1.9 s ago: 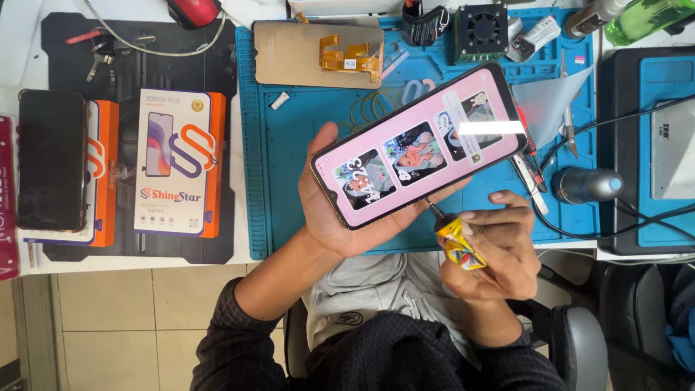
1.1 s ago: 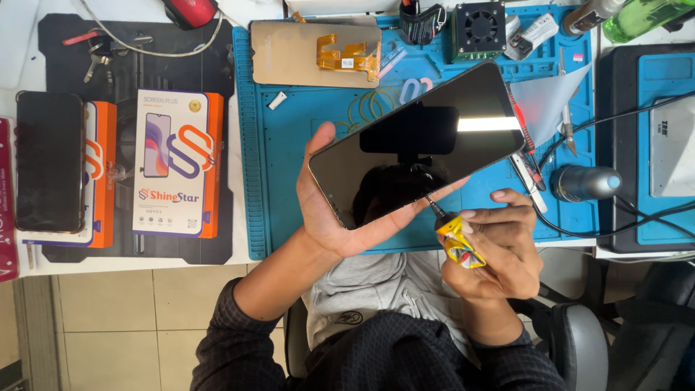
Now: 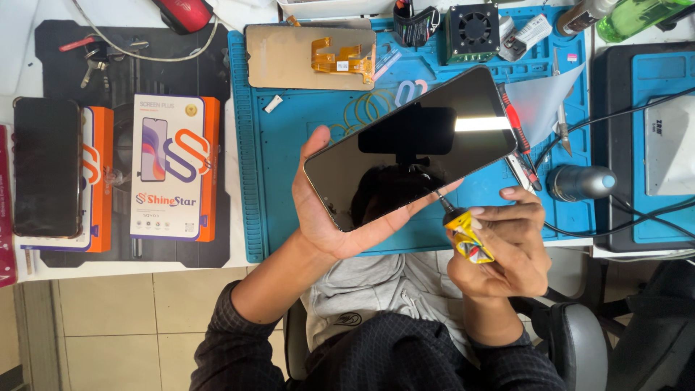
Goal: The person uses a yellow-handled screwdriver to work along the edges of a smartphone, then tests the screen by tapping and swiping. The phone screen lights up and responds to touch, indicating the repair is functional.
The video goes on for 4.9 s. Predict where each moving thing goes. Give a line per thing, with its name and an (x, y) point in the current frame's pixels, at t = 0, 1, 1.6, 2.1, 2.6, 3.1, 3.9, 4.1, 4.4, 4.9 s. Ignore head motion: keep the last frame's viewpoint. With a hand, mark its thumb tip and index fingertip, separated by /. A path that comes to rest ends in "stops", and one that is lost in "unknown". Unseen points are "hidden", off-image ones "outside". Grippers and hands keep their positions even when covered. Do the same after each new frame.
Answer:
black smartphone with bare glossy screen: (410, 149) (409, 150) (387, 163) (393, 175) (389, 182) (408, 202) (407, 171) (399, 169) stops
yellow glue tube with black nozzle: (466, 236) (477, 230) (582, 205) (503, 223) (491, 243) (491, 258) (486, 242) (475, 243) (472, 232) (458, 231)
left hand: (321, 124)/(421, 115) (320, 125)/(419, 118) (312, 132)/(400, 120) (323, 152)/(399, 143) (316, 178)/(371, 157) (326, 214)/(389, 179) (338, 188)/(407, 138) (334, 190)/(397, 144) (334, 190)/(397, 144) (331, 197)/(394, 154)
right hand: (448, 223)/(476, 229) (453, 216)/(482, 222) (572, 217)/(579, 198) (490, 219)/(513, 199) (469, 232)/(494, 202) (468, 244)/(497, 218) (468, 221)/(492, 200) (457, 228)/(479, 211) (457, 229)/(473, 207) (446, 225)/(465, 221)

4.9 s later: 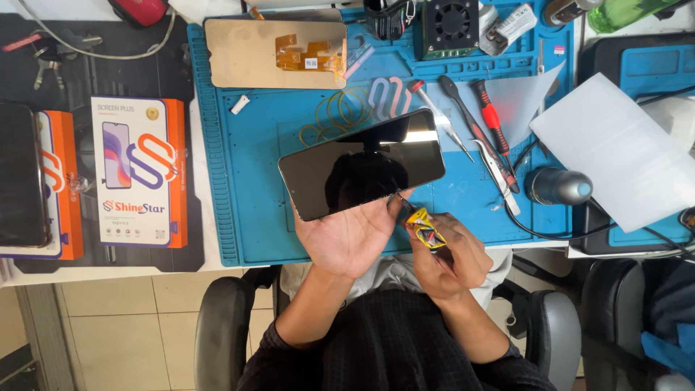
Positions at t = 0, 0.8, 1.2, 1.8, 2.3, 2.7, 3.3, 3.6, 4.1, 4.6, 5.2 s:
yellow glue tube with black nozzle: (424, 228) (426, 229) (428, 228) (422, 233) (434, 229) (432, 228) (426, 232) (430, 233) (438, 230) stops
right hand: (412, 222)/(430, 219) (417, 220)/(430, 221) (421, 218)/(432, 221) (419, 223)/(427, 225) (427, 218)/(440, 220) (426, 219)/(434, 224) (423, 226)/(432, 226) (429, 224)/(435, 230) (436, 219)/(440, 224) (432, 223)/(438, 225) (431, 223)/(438, 224)

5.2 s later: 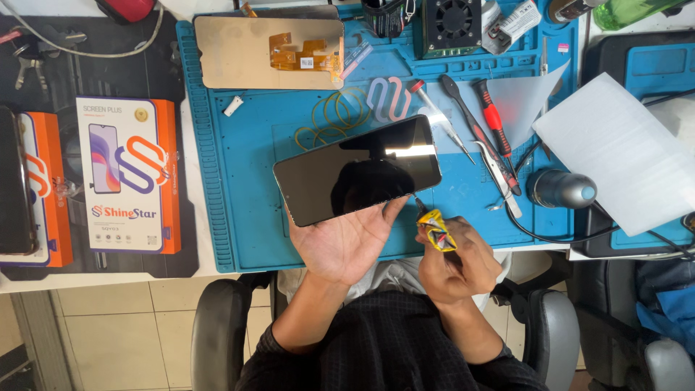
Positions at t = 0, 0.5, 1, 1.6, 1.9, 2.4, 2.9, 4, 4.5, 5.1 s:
black smartphone with bare glossy screen: (357, 171) (357, 171) (357, 171) (357, 173) (356, 172) (355, 172) (356, 172) (362, 182) (396, 209) (372, 197)
yellow glue tube with black nozzle: (435, 229) (444, 228) (447, 227) (451, 226) (452, 226) (445, 228) (455, 227) (510, 219) (525, 217) (497, 259)
left hand: (285, 195)/(354, 154) (283, 196)/(353, 153) (282, 195)/(352, 154) (283, 195)/(352, 153) (285, 197)/(353, 152) (284, 196)/(351, 151) (287, 197)/(354, 152) (278, 191)/(351, 147) (306, 205)/(409, 167) (319, 189)/(379, 113)
right hand: (432, 223)/(439, 224) (438, 220)/(445, 223) (443, 221)/(447, 221) (443, 217)/(450, 222) (445, 218)/(452, 220) (439, 219)/(447, 223) (446, 217)/(455, 221) (513, 238)/(509, 199) (540, 224)/(519, 189) (496, 284)/(502, 232)

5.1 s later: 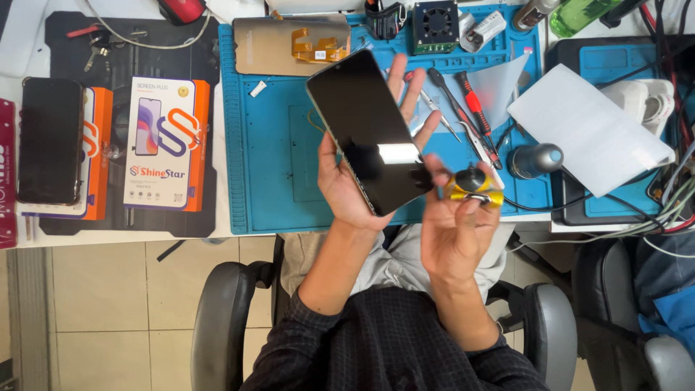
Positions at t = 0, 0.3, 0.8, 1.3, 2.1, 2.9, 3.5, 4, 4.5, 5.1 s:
black smartphone with bare glossy screen: (370, 131) (371, 108) (366, 98) (370, 98) stops
yellow glue tube with black nozzle: (474, 188) (458, 215) (404, 226) (403, 227) (402, 224) (408, 223) (405, 223) (414, 219) stops
left hand: (329, 121)/(375, 64) (329, 95)/(377, 47) (325, 93)/(374, 45) (328, 90)/(380, 46) (329, 89)/(380, 47) (328, 89)/(380, 40) (329, 89)/(381, 45) stops
right hand: (473, 206)/(477, 168) (452, 221)/(467, 192) (394, 212)/(409, 198) (392, 220)/(400, 203) (399, 220)/(400, 200) (403, 216)/(405, 200) (400, 218)/(402, 201) (406, 209)/(411, 196) (402, 216)/(406, 198) (408, 215)/(413, 196)

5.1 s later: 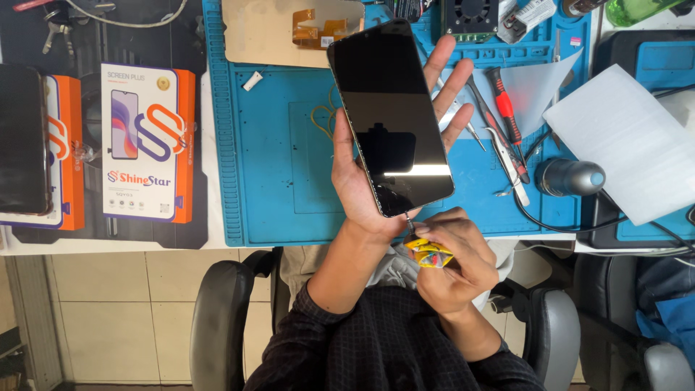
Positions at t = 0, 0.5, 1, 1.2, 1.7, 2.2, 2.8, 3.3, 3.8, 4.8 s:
yellow glue tube with black nozzle: (428, 252) (426, 252) (432, 250) (431, 252) (429, 251) (440, 247) (442, 246) (440, 249) (445, 246) (448, 247)
right hand: (420, 241)/(427, 225) (416, 243)/(425, 226) (424, 239)/(432, 223) (419, 240)/(429, 227) (420, 241)/(429, 226) (433, 231)/(440, 221) (434, 229)/(442, 219) (434, 238)/(444, 224) (436, 232)/(447, 220) (440, 233)/(448, 221)

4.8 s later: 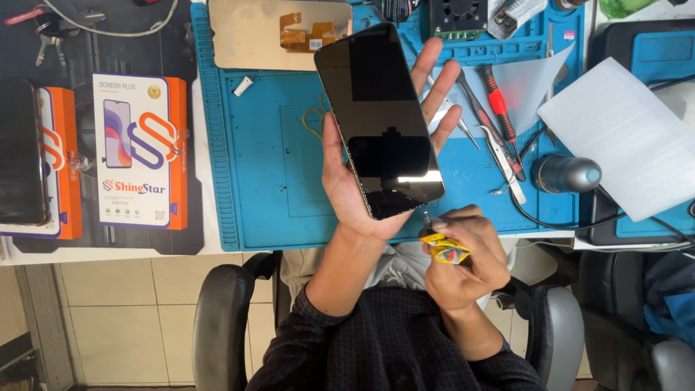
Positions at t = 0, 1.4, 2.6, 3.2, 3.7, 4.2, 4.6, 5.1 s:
black smartphone with bare glossy screen: (379, 121) (380, 121) (404, 123) (423, 122) (428, 121) (429, 123) stops
yellow glue tube with black nozzle: (444, 247) (456, 243) (525, 249) (440, 274) (408, 256) stops
left hand: (324, 108)/(389, 53) (327, 108)/(392, 54) (346, 120)/(416, 80) (349, 121)/(409, 105) (347, 133)/(407, 83) (342, 146)/(425, 120) (340, 147)/(424, 130) (349, 136)/(424, 135)
right hand: (435, 232)/(443, 221) (449, 224)/(457, 216) (515, 268)/(517, 228) (407, 265)/(428, 241) (382, 243)/(407, 230) (389, 241)/(409, 227) stops

